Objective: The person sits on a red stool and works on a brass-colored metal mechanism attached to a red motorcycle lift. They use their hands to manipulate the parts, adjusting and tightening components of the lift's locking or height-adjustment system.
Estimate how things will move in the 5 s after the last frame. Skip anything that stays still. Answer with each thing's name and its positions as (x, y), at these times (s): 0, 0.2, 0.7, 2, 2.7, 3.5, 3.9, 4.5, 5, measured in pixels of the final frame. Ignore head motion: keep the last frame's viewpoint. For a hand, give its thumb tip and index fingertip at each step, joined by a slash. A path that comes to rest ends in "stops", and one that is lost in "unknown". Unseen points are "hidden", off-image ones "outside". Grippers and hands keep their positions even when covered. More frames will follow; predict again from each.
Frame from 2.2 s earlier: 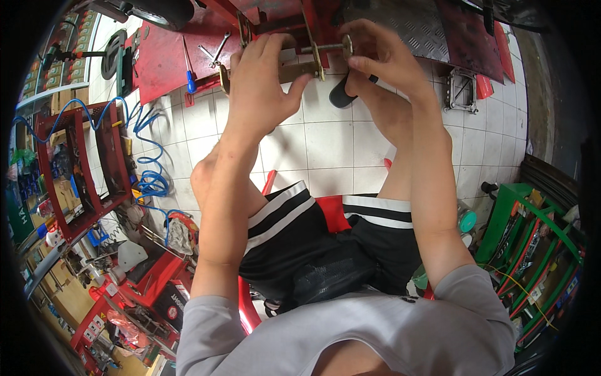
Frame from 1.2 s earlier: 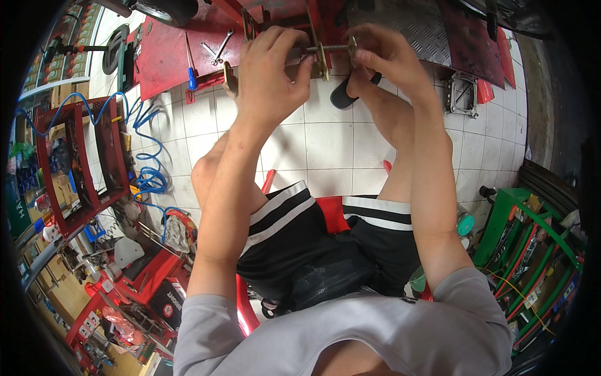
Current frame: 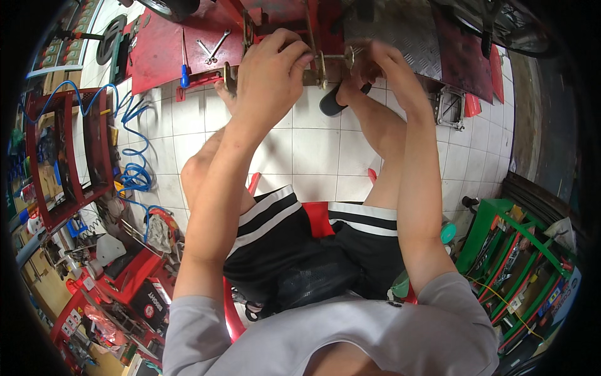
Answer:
left hand: (301, 58)/(304, 47) (303, 60)/(306, 49) (303, 61)/(307, 49) (320, 85)/(317, 48) (322, 86)/(317, 46) (323, 85)/(316, 43) (319, 85)/(314, 42) (297, 62)/(299, 48) (306, 63)/(306, 50)
right hand: (368, 43)/(354, 62) (368, 46)/(359, 59) (364, 46)/(357, 64) (341, 74)/(339, 56) (344, 72)/(345, 50) (349, 57)/(348, 52) (351, 57)/(343, 56) (361, 56)/(353, 46) (345, 70)/(344, 50)

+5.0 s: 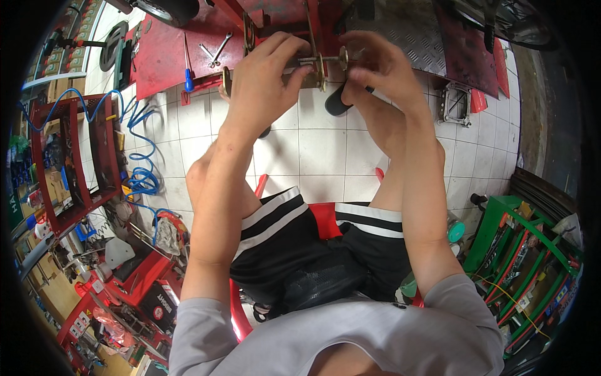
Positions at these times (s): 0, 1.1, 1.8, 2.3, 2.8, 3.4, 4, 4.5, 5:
right hand: (348, 69)/(346, 48) (342, 81)/(339, 46) (340, 78)/(338, 42) (342, 62)/(338, 53) (349, 49)/(344, 60) (345, 55)/(340, 54) (346, 49)/(341, 56) (370, 43)/(348, 60) (377, 44)/(349, 67)

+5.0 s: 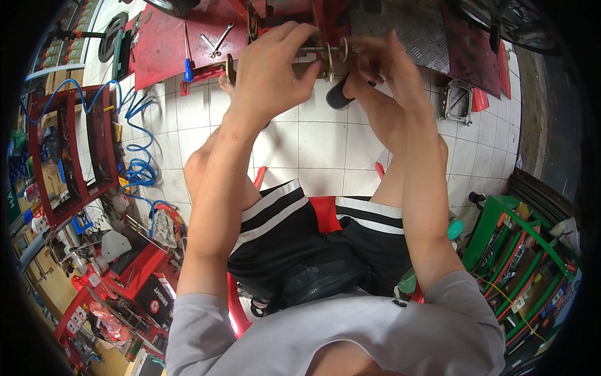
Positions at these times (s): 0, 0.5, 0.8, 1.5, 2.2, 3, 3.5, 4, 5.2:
round brass disc nut: (344, 49) (342, 50) (340, 50) (337, 50) (333, 48) (331, 51) stops
left hand: (315, 62)/(315, 36) (332, 76)/(319, 34) (332, 76)/(319, 34) (333, 75)/(320, 34) (331, 76)/(318, 35) (333, 77)/(315, 25) (333, 76)/(316, 14) (391, 94)/(404, 59) (354, 56)/(343, 24)
right hand: (385, 38)/(355, 59) (377, 38)/(356, 57) (374, 39)/(353, 55) (375, 39)/(360, 55) (367, 44)/(344, 51) (361, 55)/(360, 58) (370, 46)/(373, 68) (389, 45)/(388, 55) (372, 11)/outside

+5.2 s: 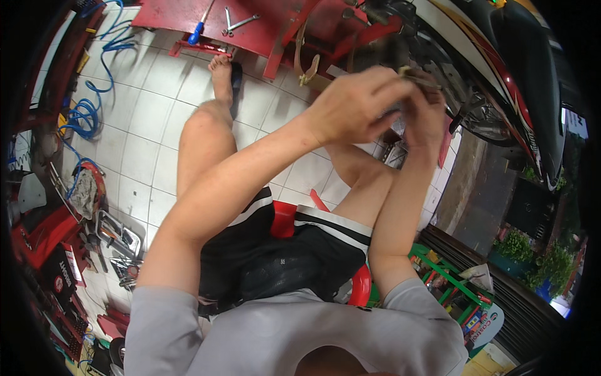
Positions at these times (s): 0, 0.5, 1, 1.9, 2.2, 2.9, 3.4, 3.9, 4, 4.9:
long threaded metal rod: hidden (310, 39) (313, 54) (308, 55) (308, 56) (306, 54) (299, 52) stops
left hand: (397, 111)/(411, 93) (302, 56)/(304, 48) (301, 54)/(303, 43) (293, 53)/(300, 43) (295, 58)/(303, 45) (292, 52)/(297, 37) (286, 35)/(284, 53) (287, 38)/(289, 44) (287, 38)/(286, 45) (281, 29)/(286, 35)
right hand: (406, 84)/(408, 69) (323, 83)/(330, 66) (329, 70)/(328, 61) (322, 72)/(321, 61) (321, 69)/(322, 58) (307, 60)/(312, 47) (306, 59)/(308, 49) (306, 58)/(307, 52) (305, 58)/(306, 52) (315, 61)/(315, 38)

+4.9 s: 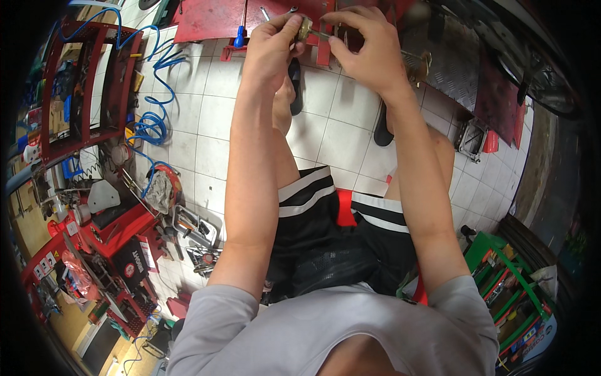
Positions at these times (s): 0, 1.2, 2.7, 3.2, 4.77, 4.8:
long threaded metal rod: (323, 36) (335, 35) (321, 32) (322, 33) (327, 34) (328, 33)
left hand: (298, 17)/(306, 21) (296, 27)/(306, 26) (309, 42)/(312, 17) (307, 33)/(308, 23) stops
right hand: (340, 39)/(331, 16) (330, 37)/(328, 23) (330, 36)/(328, 28) (331, 36)/(329, 28) (327, 37)/(327, 24) (327, 37)/(327, 24)

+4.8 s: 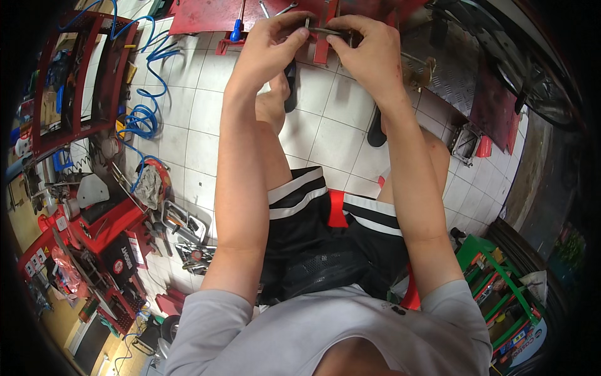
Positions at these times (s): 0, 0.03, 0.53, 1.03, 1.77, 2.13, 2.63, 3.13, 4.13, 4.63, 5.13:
long threaded metal rod: (331, 32) (331, 32) (330, 31) (340, 33) stops
left hand: (309, 32)/(313, 25) (308, 31)/(313, 22) (309, 26)/(313, 28) (312, 21)/(316, 25) (304, 25)/(313, 21) (304, 23)/(309, 20) (307, 15)/(313, 24) (291, 7)/(303, 14) (294, 10)/(303, 12) (304, 24)/(309, 37) (297, 19)/(308, 9)
right hand: (330, 35)/(331, 22) (330, 35)/(331, 22) (332, 37)/(332, 27) (340, 36)/(340, 12) (352, 57)/(355, 37) (351, 58)/(355, 35) (354, 59)/(354, 35) (354, 57)/(354, 32) (352, 60)/(353, 35) (354, 58)/(353, 35) (354, 56)/(353, 33)

